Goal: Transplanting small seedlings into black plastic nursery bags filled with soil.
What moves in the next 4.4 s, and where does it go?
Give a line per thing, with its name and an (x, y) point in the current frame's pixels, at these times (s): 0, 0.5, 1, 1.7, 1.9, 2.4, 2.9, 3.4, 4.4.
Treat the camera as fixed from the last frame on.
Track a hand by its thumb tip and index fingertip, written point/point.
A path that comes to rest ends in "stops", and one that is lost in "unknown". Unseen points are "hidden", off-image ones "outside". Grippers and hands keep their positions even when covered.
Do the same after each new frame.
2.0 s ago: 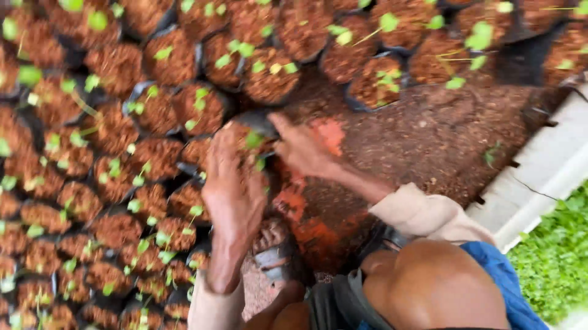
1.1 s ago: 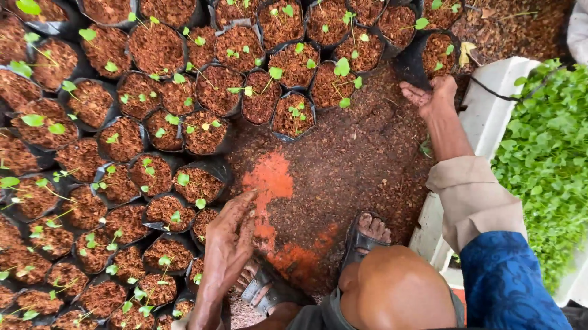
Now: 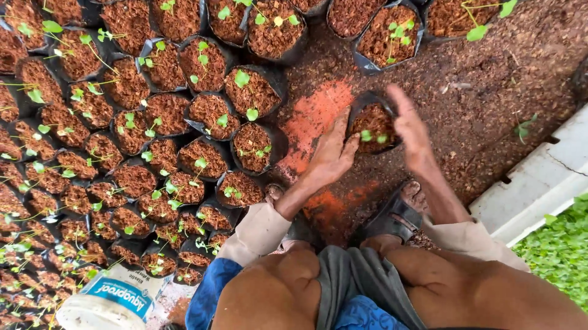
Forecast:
black nursery bag with small two-leaf seedling: (373, 126) (364, 129) (286, 124) (291, 127) stops
black nursery bag with leafy seedling cluster: (389, 37) (389, 37) (389, 37) (396, 38) (378, 82) (348, 133) (351, 116) (312, 71) (310, 74)
black nursery bag with long-stemmed seedling: (459, 16) (459, 16) (459, 16) (459, 16) (459, 16) (459, 16) (459, 16) (459, 16) (371, 129)
left hand: (356, 136)/(350, 104) (348, 138)/(350, 104) (261, 143)/(261, 105) (343, 170)/(347, 152) (330, 156)/(333, 134) (340, 133)/(349, 113) (323, 145)/(335, 124) (325, 163)/(334, 141) (346, 148)/(331, 116)
right hand: (396, 121)/(396, 83) (383, 133)/(375, 99) (319, 124)/(312, 91) (418, 58)/(431, 43) (411, 96)/(413, 73) (376, 131)/(358, 105) (397, 113)/(383, 98) (353, 80)/(355, 57) (397, 111)/(385, 93)

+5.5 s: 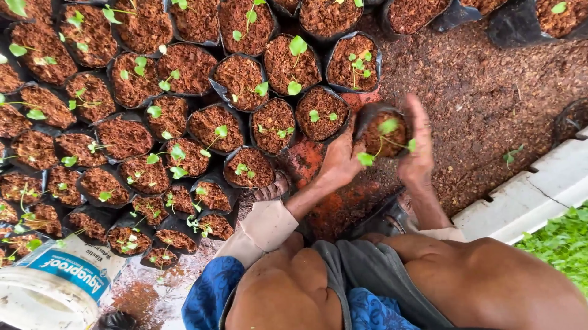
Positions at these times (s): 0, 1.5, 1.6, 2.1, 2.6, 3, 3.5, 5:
black nursery bag with long-stemmed seedling: (383, 133) (408, 135) (425, 129) outside outside outside stops
black nursery bag with small seedling: outside outside outside outside outside outside outside (384, 130)
left hand: (359, 148)/(358, 126) (368, 150)/(390, 129) (371, 154)/(398, 133) (363, 168)/(392, 148) (354, 167)/(382, 149) (356, 168)/(383, 150) (349, 171)/(379, 149) (359, 142)/(357, 107)
right hand: (397, 118)/(394, 95) (406, 149)/(400, 138) (435, 143)/(424, 130) outside outside outside outside (405, 133)/(404, 100)

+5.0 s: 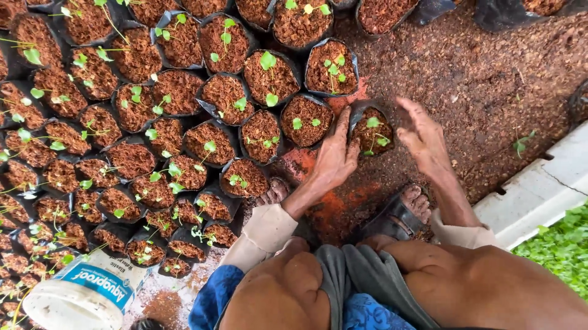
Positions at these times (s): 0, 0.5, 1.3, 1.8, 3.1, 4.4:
black nursery bag with small seedling: (372, 130) (404, 123) outside outside stops
black nursery bag with single-leaf seedling: outside outside outside outside (378, 141) outside
left hand: (352, 144)/(346, 110) (361, 156)/(361, 120) (348, 173)/(354, 150) (346, 175)/(356, 153) (369, 146)/(358, 116) (358, 168)/(367, 149)
right hand: (394, 131)/(391, 97) (423, 125)/(419, 114) outside outside (398, 132)/(383, 113) outside

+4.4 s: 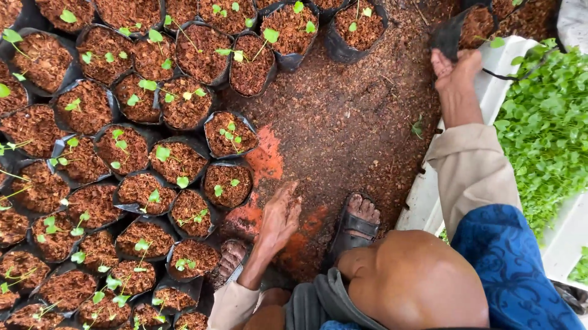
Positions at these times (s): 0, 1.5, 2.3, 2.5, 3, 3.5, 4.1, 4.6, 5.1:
wide black nursery bag with seedling: (356, 28) (356, 28) (356, 28) (356, 28) (356, 28) (360, 33) (452, 9) (446, 10) (446, 10)
left hand: (294, 202)/(295, 181) (297, 206)/(299, 186) (290, 207)/(295, 186) (288, 210)/(295, 186) (295, 209)/(298, 191) (297, 210)/(297, 189) (297, 208)/(298, 188) (295, 222)/(295, 196) (286, 213)/(295, 188)
right hand: (467, 55)/(456, 49) (556, 37)/(539, 21) unknown

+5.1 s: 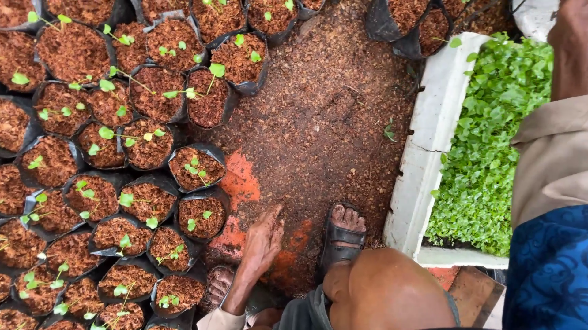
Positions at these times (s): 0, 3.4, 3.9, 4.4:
left hand: (271, 230)/(278, 203) (264, 238)/(265, 214) stops

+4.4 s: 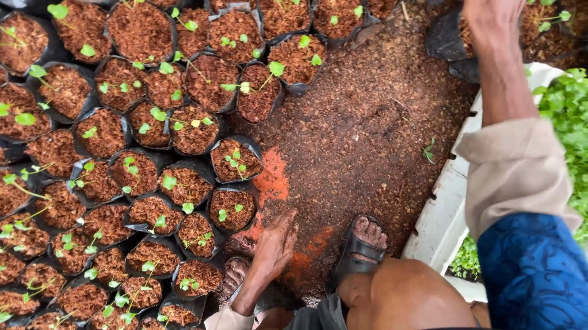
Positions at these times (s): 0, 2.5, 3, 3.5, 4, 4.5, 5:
black nursery bag with thin seedling: hidden hidden hidden outside (318, 136) (323, 157) (320, 160)
left hand: (294, 231)/(293, 210) (292, 230)/(294, 208) (288, 227)/(289, 204) (296, 239)/(300, 225) (288, 210)/(286, 184) (306, 192)/(292, 162) (306, 174)/(296, 145)

